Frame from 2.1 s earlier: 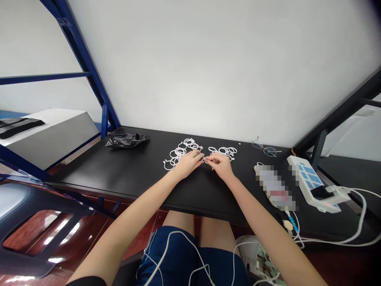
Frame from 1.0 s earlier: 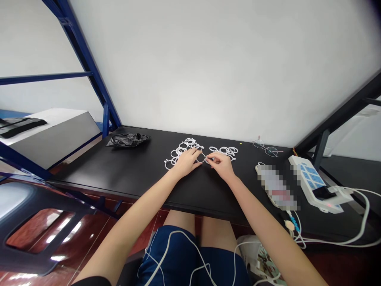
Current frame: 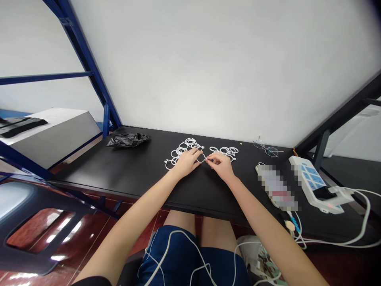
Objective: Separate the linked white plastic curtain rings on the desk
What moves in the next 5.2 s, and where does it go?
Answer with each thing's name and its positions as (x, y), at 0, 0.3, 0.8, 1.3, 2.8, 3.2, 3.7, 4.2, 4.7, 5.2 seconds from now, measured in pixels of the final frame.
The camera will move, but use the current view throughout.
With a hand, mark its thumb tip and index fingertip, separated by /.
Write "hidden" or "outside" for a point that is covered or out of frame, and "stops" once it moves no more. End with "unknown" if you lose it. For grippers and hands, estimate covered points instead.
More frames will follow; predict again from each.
white plastic curtain ring: (201, 157) (201, 157) (201, 158) (201, 158) (201, 158) (202, 157) (216, 147) (224, 150) stops
right hand: (206, 159)/(208, 161) (206, 160)/(207, 161) (206, 160)/(208, 162) (206, 160)/(208, 162) (207, 159)/(207, 160) (207, 159)/(207, 160) (218, 151)/(220, 152) (224, 151)/(226, 151) stops

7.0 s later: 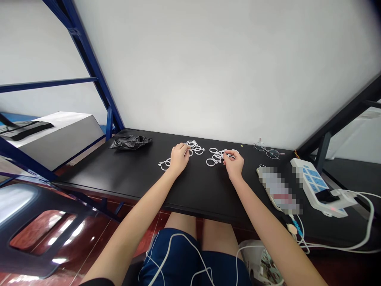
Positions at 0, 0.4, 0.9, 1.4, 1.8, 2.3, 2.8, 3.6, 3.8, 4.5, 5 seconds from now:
white plastic curtain ring: (186, 150) (182, 147) (184, 141) (202, 144) (202, 150) (203, 154) (193, 160) stops
white plastic curtain ring: (188, 149) (183, 146) (185, 140) (203, 144) (203, 149) (192, 141) (200, 147) (204, 148) (205, 148) stops
left hand: (186, 150)/(191, 150) (184, 145)/(187, 144) (187, 139)/(184, 140) (207, 144)/(203, 144) (207, 148)/(205, 148) (195, 138)/(194, 138) (202, 146)/(201, 145) (205, 146)/(205, 145) (204, 142)/(208, 145) (207, 144)/(212, 145) (207, 144)/(212, 147)
right hand: (224, 154)/(225, 153) (224, 154)/(225, 153) (218, 153)/(219, 154) (202, 150)/(204, 147) (203, 155)/(205, 155) (206, 154)/(208, 157) (200, 157)/(200, 157) (205, 151)/(203, 160) (206, 152)/(204, 161) (205, 155)/(203, 164) (205, 156)/(205, 167)

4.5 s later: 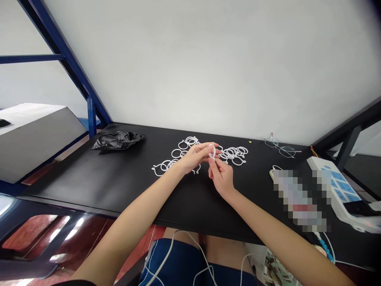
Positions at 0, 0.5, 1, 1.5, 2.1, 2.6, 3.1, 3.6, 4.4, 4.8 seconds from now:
white plastic curtain ring: (196, 168) (196, 168) (196, 168) (196, 168) (196, 168) (196, 170) (199, 171) (195, 143) (200, 152) (203, 155)
white plastic curtain ring: (213, 153) (213, 153) (213, 154) (213, 154) (230, 150) (232, 152) hidden hidden hidden hidden
left hand: (214, 146)/(219, 146) (214, 146)/(219, 148) (214, 146)/(220, 148) (215, 147)/(222, 151) (197, 161)/(207, 159) (195, 165)/(204, 166) (199, 166)/(205, 170) (196, 148)/(199, 152) (201, 148)/(206, 148) (201, 152)/(209, 151)
right hand: (210, 160)/(208, 170) (210, 161)/(210, 175) (210, 161)/(210, 175) (212, 161)/(210, 175) (228, 150)/(222, 152) (233, 151)/(231, 158) (219, 154)/(229, 166) (209, 164)/(217, 166) (214, 152)/(207, 160) (206, 155)/(201, 167)

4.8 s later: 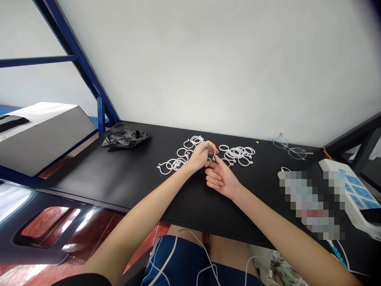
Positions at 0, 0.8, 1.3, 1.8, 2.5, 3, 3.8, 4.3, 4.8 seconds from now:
left hand: (207, 152)/(215, 151) (215, 144)/(218, 148) (211, 137)/(212, 150) (210, 137)/(211, 150) (211, 137)/(214, 150) (208, 137)/(215, 152) (199, 133)/(211, 156) (203, 137)/(213, 160) (205, 137)/(212, 160)
right hand: (213, 155)/(207, 167) (216, 156)/(220, 163) (214, 159)/(214, 163) (212, 160)/(211, 162) (213, 159)/(218, 164) (214, 160)/(221, 167) (208, 160)/(204, 166) (205, 166)/(207, 176) (207, 165)/(205, 176)

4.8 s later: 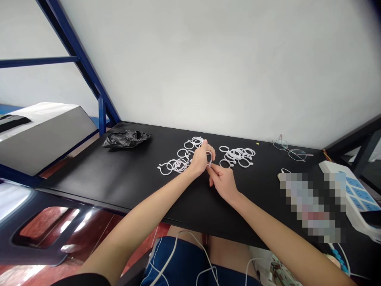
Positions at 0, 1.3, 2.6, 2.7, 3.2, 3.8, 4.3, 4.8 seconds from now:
white plastic curtain ring: (207, 158) (208, 158) (227, 152) hidden hidden hidden hidden hidden
left hand: (205, 138)/(213, 161) (207, 137)/(214, 162) (194, 140)/(203, 143) (195, 140)/(204, 143) (199, 142)/(204, 145) (205, 144)/(207, 147) (206, 146)/(207, 147) (208, 149)/(208, 147)
right hand: (207, 166)/(205, 177) (208, 166)/(208, 178) (223, 153)/(218, 154) (223, 154)/(218, 154) (224, 155)/(218, 155) (224, 155)/(217, 154) (224, 156)/(218, 155) (223, 156)/(222, 154)

